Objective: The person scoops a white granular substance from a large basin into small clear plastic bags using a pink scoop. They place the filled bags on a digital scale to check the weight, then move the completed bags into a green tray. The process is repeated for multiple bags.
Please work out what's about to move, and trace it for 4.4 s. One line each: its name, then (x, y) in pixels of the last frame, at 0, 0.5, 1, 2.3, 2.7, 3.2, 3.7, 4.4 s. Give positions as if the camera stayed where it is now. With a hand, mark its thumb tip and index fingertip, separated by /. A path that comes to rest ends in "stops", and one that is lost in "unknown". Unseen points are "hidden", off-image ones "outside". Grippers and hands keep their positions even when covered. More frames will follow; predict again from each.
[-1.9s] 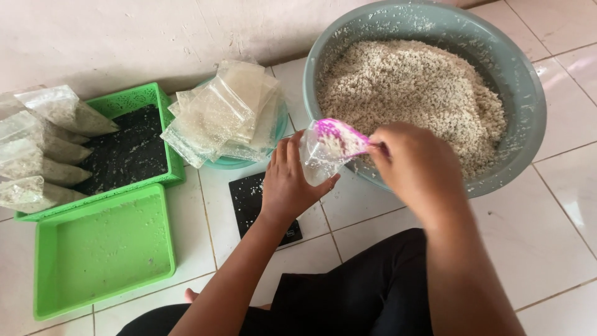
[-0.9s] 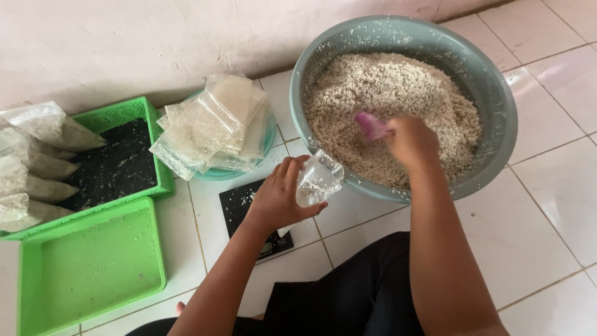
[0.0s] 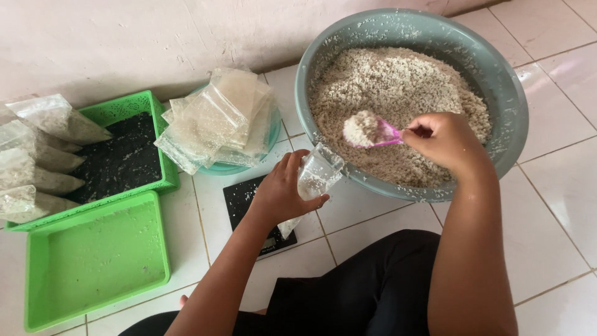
pink plastic scoop: (384, 134) (359, 154) (335, 153) (366, 152) (386, 142) (375, 136) (359, 146) (356, 133)
left hand: (325, 200)/(308, 153) (327, 200)/(307, 153) (328, 190)/(298, 144) (329, 187)/(303, 143) (330, 191)/(306, 145) (330, 197)/(309, 151) (331, 196)/(306, 151) (326, 186)/(298, 143)
right hand: (403, 140)/(406, 147) (382, 156)/(383, 164) (360, 166)/(363, 182) (377, 158)/(379, 159) (400, 146)/(402, 145) (398, 139)/(396, 148) (380, 149)/(379, 158) (375, 149)/(376, 153)

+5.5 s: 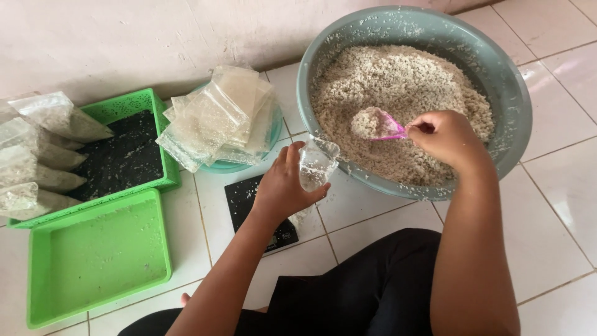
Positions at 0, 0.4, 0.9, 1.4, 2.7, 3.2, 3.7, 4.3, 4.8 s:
pink plastic scoop: (390, 128) (364, 132) (330, 151) (348, 128) (389, 126) (359, 139) (335, 151) (359, 122) (382, 131)
small clear plastic bag: (314, 171) (313, 174) (311, 170) (310, 164) (316, 172) (315, 175) (313, 172) (308, 160) (277, 150)
left hand: (330, 190)/(303, 146) (331, 189)/(303, 147) (327, 187)/(297, 144) (326, 182)/(296, 141) (332, 188)/(305, 147) (334, 192)/(307, 149) (333, 189)/(299, 148) (324, 173)/(292, 138) (302, 165)/(257, 120)
right hand: (407, 136)/(406, 137) (390, 139)/(385, 141) (356, 163)/(353, 169) (372, 141)/(371, 144) (406, 136)/(408, 140) (382, 144)/(384, 146) (360, 157)/(358, 167) (384, 134)/(383, 135) (395, 136)/(398, 141)

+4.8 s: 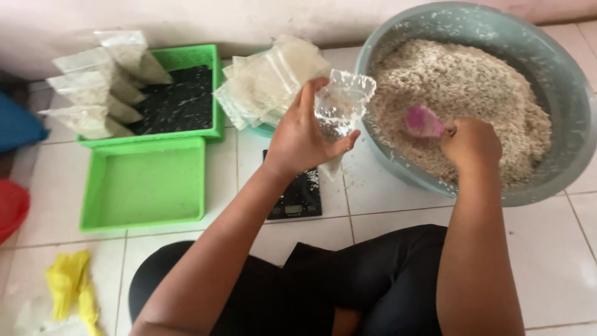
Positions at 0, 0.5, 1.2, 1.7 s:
pink plastic scoop: (433, 126) (426, 150) stops
small clear plastic bag: (338, 117) (251, 156) (230, 178) (234, 173)
left hand: (357, 135)/(325, 84) (266, 170)/(247, 126) (228, 155)/(215, 151) (214, 158)/(213, 159)
right hand: (444, 134)/(446, 140) (308, 153)/(301, 116) (246, 173)/(245, 171) (241, 165)/(243, 166)

